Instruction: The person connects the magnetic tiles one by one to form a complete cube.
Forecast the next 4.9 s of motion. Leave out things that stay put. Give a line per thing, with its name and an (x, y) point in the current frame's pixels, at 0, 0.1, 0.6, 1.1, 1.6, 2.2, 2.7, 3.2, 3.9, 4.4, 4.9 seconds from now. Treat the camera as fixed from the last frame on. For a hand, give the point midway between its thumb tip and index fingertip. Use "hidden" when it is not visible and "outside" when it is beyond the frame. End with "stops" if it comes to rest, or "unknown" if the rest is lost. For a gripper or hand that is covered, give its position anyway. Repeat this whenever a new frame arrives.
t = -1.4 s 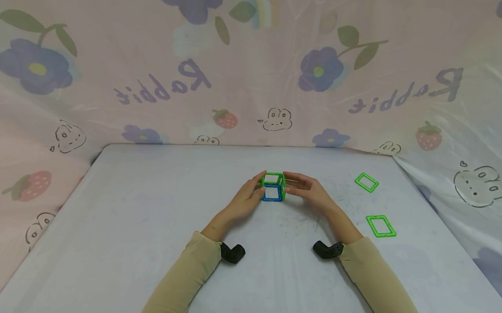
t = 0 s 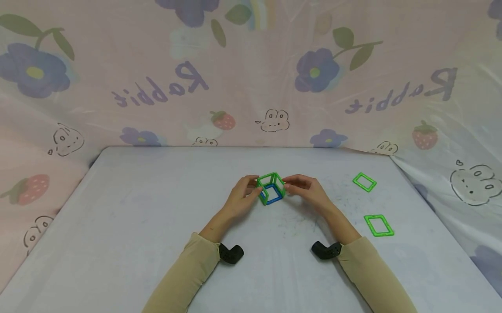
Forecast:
right hand: (287, 184) (288, 184) (288, 183) (287, 182) (286, 181) (284, 180) (283, 180) (283, 181) (287, 180) (298, 180) (309, 180)

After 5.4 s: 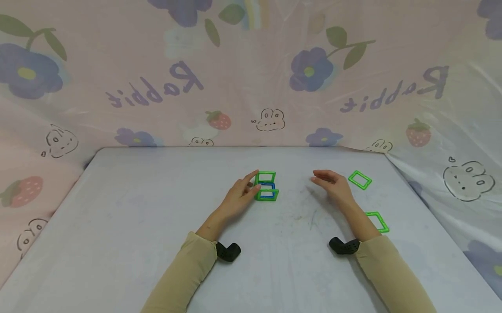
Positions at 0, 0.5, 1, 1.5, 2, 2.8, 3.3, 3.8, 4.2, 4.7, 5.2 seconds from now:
green square magnetic tile: (360, 180) (360, 180) (360, 180) (360, 180) (358, 178) (350, 178) (343, 177) (338, 175) (328, 174) (321, 170) (313, 172)
right hand: (316, 175) (328, 173) (338, 172) (348, 172) (356, 175) (355, 176) (349, 176) (343, 172) (334, 170) (329, 165) (319, 169)

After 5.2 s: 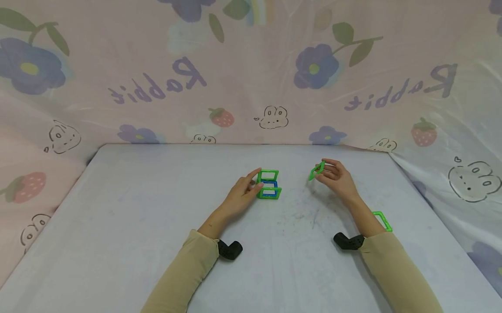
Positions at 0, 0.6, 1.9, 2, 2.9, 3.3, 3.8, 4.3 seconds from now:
green square magnetic tile: (317, 171) (308, 175) (293, 181) (292, 182) (285, 185) (282, 184) stops
right hand: (322, 168) (313, 172) (299, 179) (298, 180) (288, 183) (285, 183) (282, 182) (286, 181)

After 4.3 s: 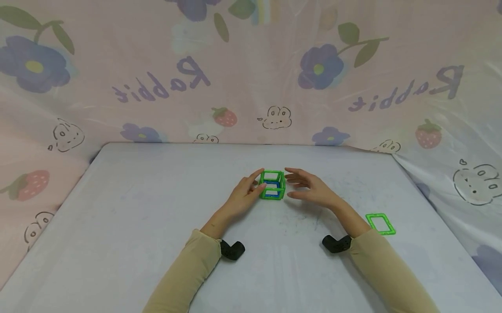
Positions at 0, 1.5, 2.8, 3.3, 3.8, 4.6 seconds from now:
right hand: (289, 182) (343, 198) (372, 215) (377, 219) (377, 224) (369, 219)

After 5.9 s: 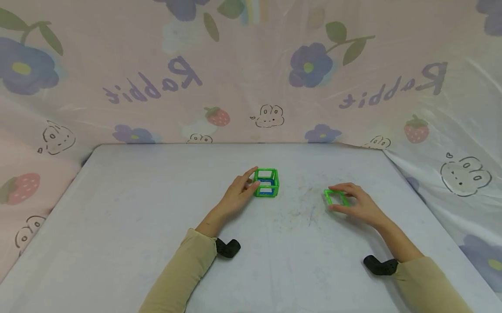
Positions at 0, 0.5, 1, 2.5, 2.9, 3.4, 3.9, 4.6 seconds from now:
green square magnetic tile: (337, 200) (330, 195) (319, 191) (293, 181) (288, 178) (281, 177) (275, 177) (269, 176)
right hand: (333, 199) (325, 196) (316, 190) (290, 180) (284, 178) (276, 178) (271, 177) (267, 176)

